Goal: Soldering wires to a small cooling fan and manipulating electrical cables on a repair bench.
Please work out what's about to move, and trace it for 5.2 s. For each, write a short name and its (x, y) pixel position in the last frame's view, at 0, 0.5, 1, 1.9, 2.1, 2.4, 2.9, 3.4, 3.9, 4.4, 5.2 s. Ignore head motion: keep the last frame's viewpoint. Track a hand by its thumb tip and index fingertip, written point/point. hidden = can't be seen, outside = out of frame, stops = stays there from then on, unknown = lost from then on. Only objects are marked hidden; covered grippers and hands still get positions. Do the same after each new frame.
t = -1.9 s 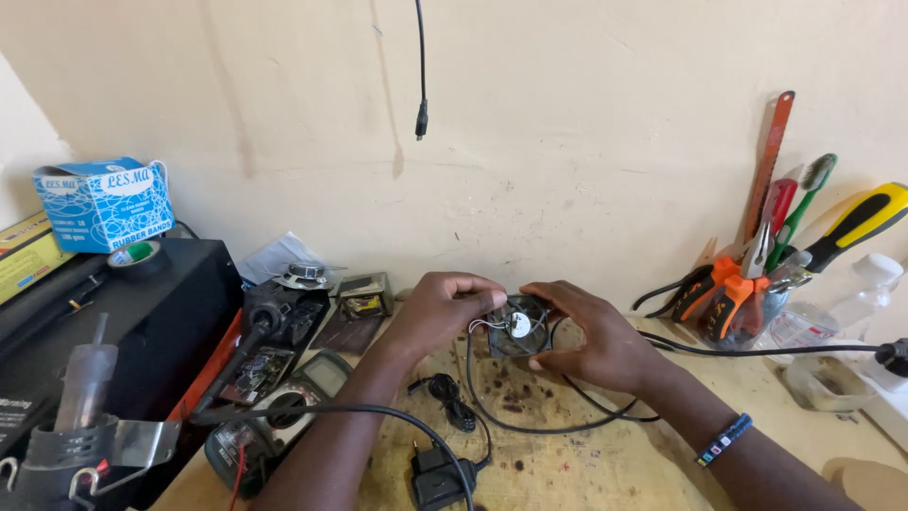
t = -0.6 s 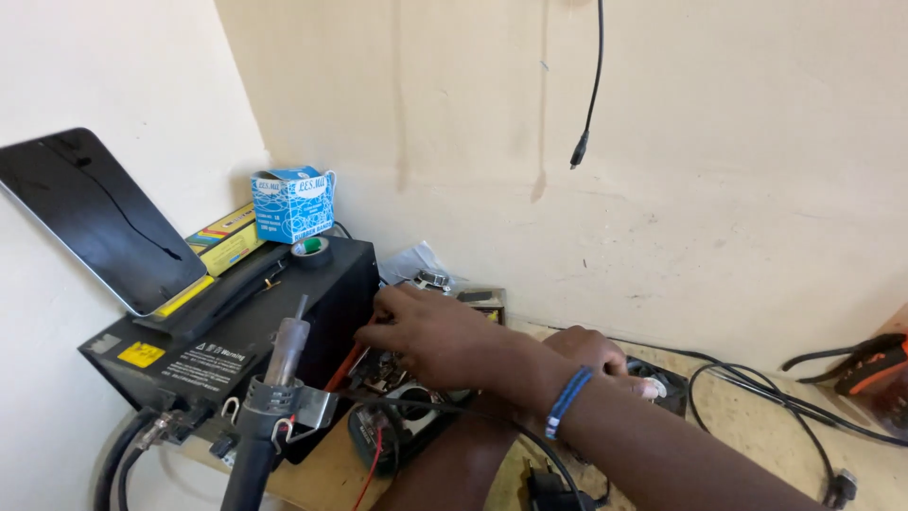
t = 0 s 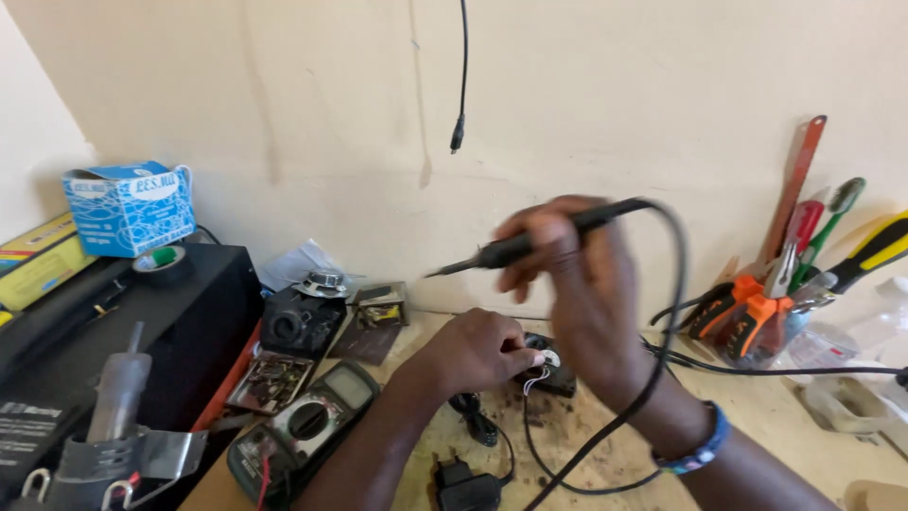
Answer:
black soldering iron: (532, 244) (660, 310) (651, 316) (646, 320) (645, 320) (645, 320) (643, 321) (652, 322) (662, 323) (653, 324) (648, 327)
left hand: (539, 358)/(513, 364) (543, 381)/(543, 377) (550, 373)/(546, 372) (551, 373)/(545, 374) stops
right hand: (546, 220)/(521, 229) (690, 275)/(670, 288) (634, 297)/(648, 299) (622, 303)/(636, 308) (621, 305)/(635, 308) (624, 300)/(637, 305) (620, 301)/(636, 306) (635, 298)/(648, 306) (646, 292)/(658, 302) (637, 299)/(650, 307) (620, 304)/(633, 310)

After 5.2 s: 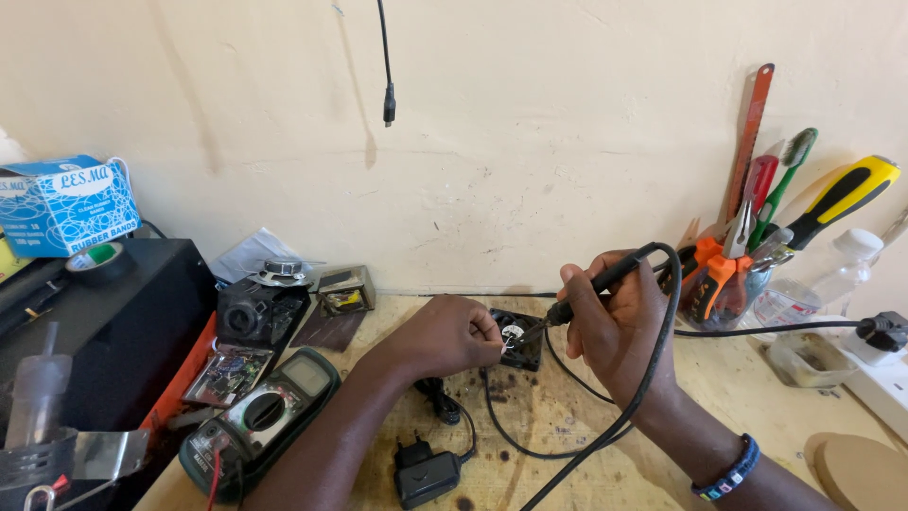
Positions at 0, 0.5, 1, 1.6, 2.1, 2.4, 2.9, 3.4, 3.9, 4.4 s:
black soldering iron: (587, 292) (589, 290) (606, 275) (271, 165) (140, 306) (174, 350) (197, 345) stops
black USB cable: (550, 456) (551, 455) (589, 323) stops
left hand: (511, 350)/(498, 350) (510, 349)/(497, 347) (486, 309)/(475, 329) (492, 297)/(473, 319) (483, 311)/(451, 321) (487, 317)/(474, 332) (499, 313)/(462, 332) (472, 301)/(430, 329) (469, 288)/(458, 316) (469, 288)/(473, 296)
right hand: (567, 272)/(581, 278) (578, 269)/(589, 278) (612, 248)/(621, 260) (237, 138)/(264, 152) (113, 330)/(145, 325) (177, 357)/(144, 339) (315, 447)/(319, 418) (194, 339)/(209, 346) outside/(177, 491) (514, 333)/(504, 287)

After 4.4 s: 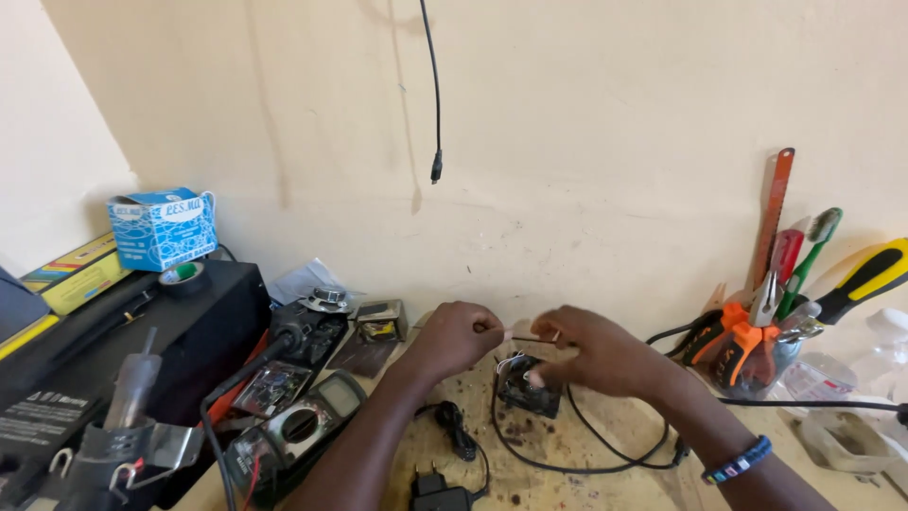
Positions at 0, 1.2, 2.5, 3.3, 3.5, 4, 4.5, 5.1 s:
black USB cable: (596, 470) (608, 476) (551, 299) (588, 255) (564, 279) (510, 358) (522, 366) (498, 306)
left hand: (501, 328)/(504, 335) (502, 337)/(506, 336) (539, 317)/(553, 312) (532, 305)/(554, 273) (543, 296)/(557, 299) (486, 259)/(501, 243) (487, 268)/(505, 237) (502, 290)/(528, 235)
right hand: (541, 375)/(534, 330) (657, 417)/(665, 408) (579, 308)/(565, 291) (624, 276)/(608, 276) (573, 301)/(555, 300) (572, 297)/(543, 293) (548, 356)/(541, 370) (536, 347)/(529, 344)

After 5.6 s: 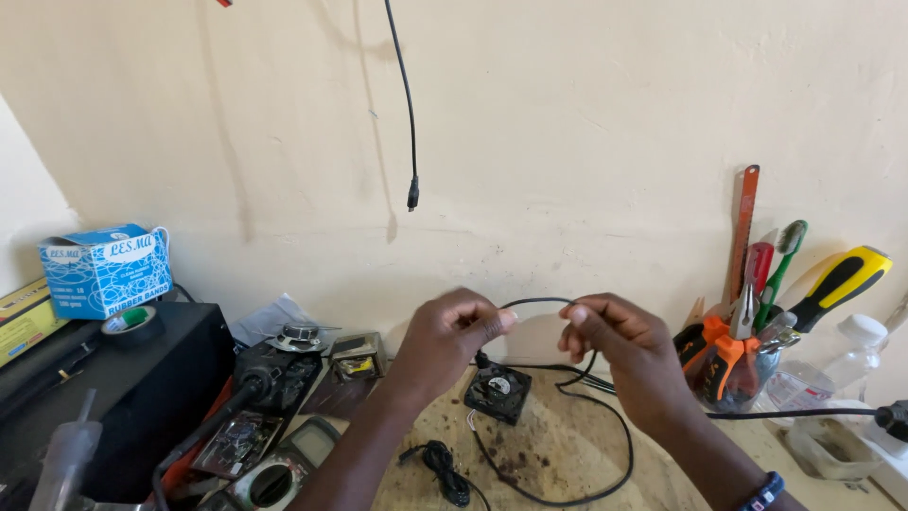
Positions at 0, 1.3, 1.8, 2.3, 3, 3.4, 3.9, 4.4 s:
black USB cable: (546, 299) (563, 314) (524, 319) (502, 310) (502, 339) (508, 345) (512, 368) (440, 280)
left hand: (509, 318)/(503, 332) (510, 314)/(519, 359) (498, 307)/(498, 348) (512, 324)/(527, 326) (494, 297)/(519, 315) (527, 323)/(538, 358) (526, 316)/(513, 392) (407, 278)/(450, 313)
right hand: (579, 315)/(561, 325) (618, 289)/(615, 280) (562, 332)/(559, 313) (516, 386)/(503, 394) (522, 379)/(524, 395) (547, 365)/(517, 347) (537, 350)/(519, 348) (457, 249)/(455, 246)

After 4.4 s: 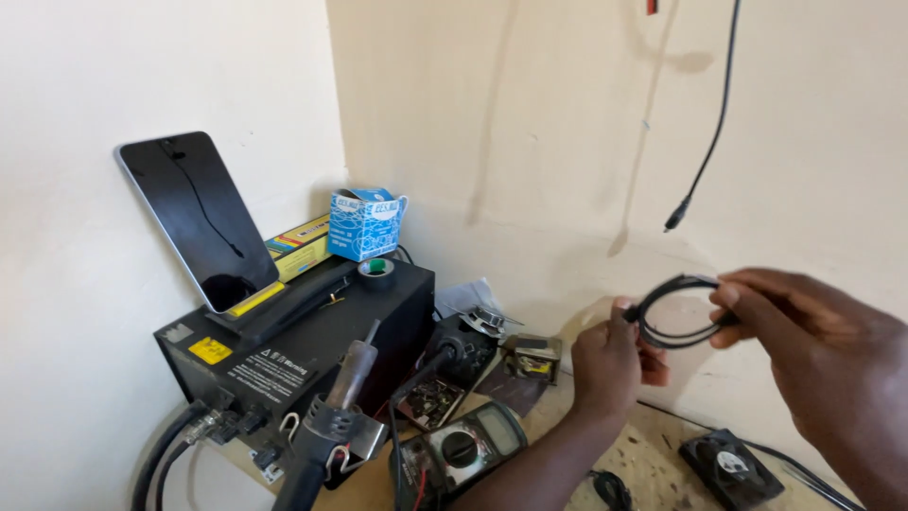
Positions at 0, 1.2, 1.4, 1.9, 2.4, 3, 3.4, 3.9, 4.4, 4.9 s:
black USB cable: (681, 312) (435, 303) stops
black power adapter with bundled cord: (613, 491) (613, 491) (613, 491) outside outside outside (637, 509) (639, 510) stops
left hand: (620, 297)/(660, 346) (655, 358)/(650, 373) (648, 323)/(624, 368) (694, 357)/(689, 396) (721, 404)/(727, 414) (767, 477)/(761, 454) (757, 469)/(726, 413) (760, 467)/(737, 437) (747, 476)/(749, 444) (745, 458)/(736, 429)
right hand: (729, 287)/(721, 282) (659, 340)/(637, 337) (671, 445)/(655, 452) (673, 447)/(681, 448) (739, 440)/(706, 445) (772, 431)/(757, 432) (759, 429)/(761, 431) (748, 430)/(728, 443) (741, 445)/(736, 451) (741, 451)/(740, 435)

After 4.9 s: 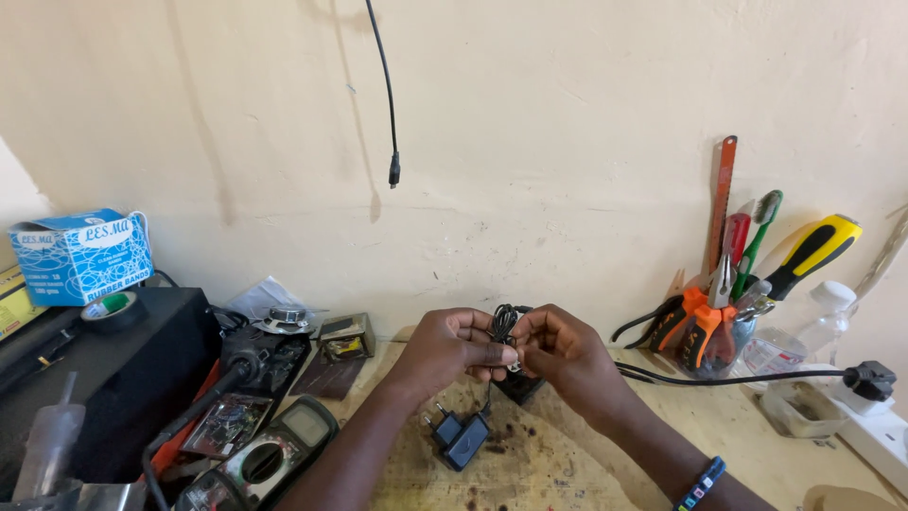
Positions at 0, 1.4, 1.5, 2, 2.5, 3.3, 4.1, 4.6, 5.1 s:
left hand: (514, 358)/(510, 337) (505, 334)/(511, 338) (507, 335)/(510, 342) (500, 329)/(500, 334) (504, 340)/(512, 330) (500, 332)/(497, 339) (500, 332)/(499, 335) (500, 331)/(502, 332) (505, 346)/(512, 333)
right hand: (518, 352)/(515, 340) (520, 340)/(513, 331) (518, 346)/(516, 355) (516, 344)/(508, 331) (523, 334)/(519, 349) (510, 344)/(502, 332) (515, 342)/(508, 334) (511, 343)/(505, 343) (533, 333)/(524, 353)

